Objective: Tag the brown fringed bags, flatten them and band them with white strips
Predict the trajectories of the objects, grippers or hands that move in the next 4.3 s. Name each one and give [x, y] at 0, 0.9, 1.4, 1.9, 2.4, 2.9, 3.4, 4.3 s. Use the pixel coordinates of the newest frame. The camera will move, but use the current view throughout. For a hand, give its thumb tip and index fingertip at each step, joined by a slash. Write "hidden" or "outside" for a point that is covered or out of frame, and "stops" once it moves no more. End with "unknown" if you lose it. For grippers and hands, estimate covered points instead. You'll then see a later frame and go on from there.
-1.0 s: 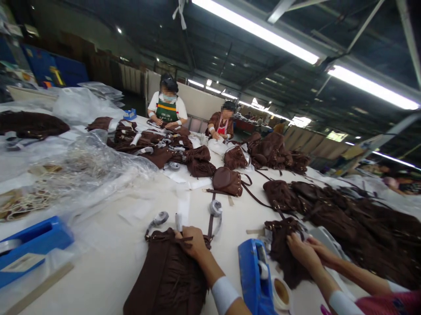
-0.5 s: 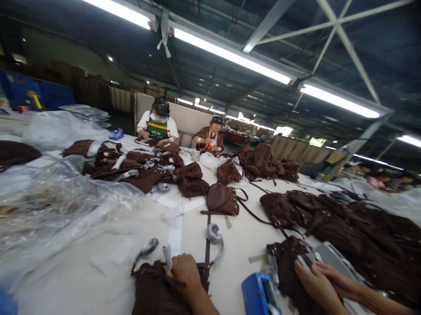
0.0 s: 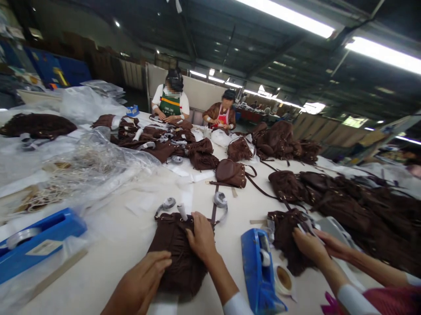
brown fringed bag: [178, 255] [172, 256] [179, 254] [185, 253] [180, 250] [177, 246] [182, 244] [182, 240]
left hand: [160, 277]/[173, 263] [150, 238]/[157, 229] unknown
right hand: [191, 230]/[192, 215] [161, 246]/[158, 245] unknown

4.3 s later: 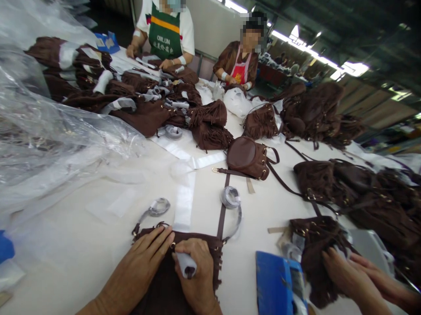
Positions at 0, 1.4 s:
brown fringed bag: [172, 280] [163, 306]
left hand: [157, 254]/[174, 237] [147, 254]/[166, 233]
right hand: [181, 255]/[178, 253] [173, 221]/[169, 207]

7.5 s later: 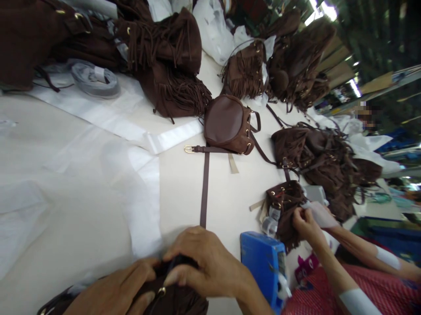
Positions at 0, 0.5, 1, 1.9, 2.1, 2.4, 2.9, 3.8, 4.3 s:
brown fringed bag: [158, 299] [147, 305] outside outside outside outside outside outside outside
right hand: [159, 283]/[159, 263] [306, 214]/[290, 210] [144, 296]/[153, 274] [164, 300]/[164, 284] outside outside outside outside outside

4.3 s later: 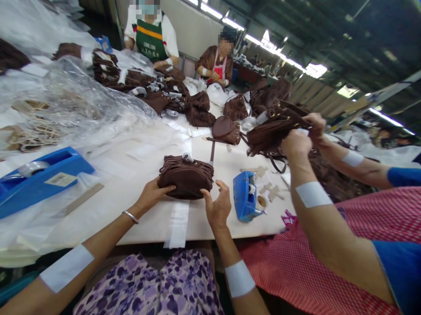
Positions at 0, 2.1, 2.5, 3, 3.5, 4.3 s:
brown fringed bag: [186, 178] [183, 187] stops
left hand: [175, 186]/[173, 177] [161, 192]/[169, 190] [173, 190]/[176, 184] [170, 195]/[176, 189] [168, 198]/[179, 185] [171, 197]/[182, 195]
right hand: [204, 191]/[215, 183] [173, 176]/[171, 170] [180, 179]/[175, 174] [162, 176]/[163, 169] [181, 208]/[187, 193] [186, 199]/[184, 194]

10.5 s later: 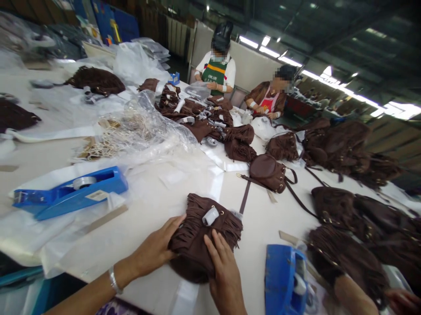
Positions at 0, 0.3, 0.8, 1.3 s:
left hand: [178, 248]/[185, 220] [170, 253]/[181, 243] [201, 208]/[194, 217] [192, 206]/[190, 212]
right hand: [216, 269]/[207, 240] [219, 262]/[204, 244] [218, 261]/[204, 245] [228, 273]/[209, 248]

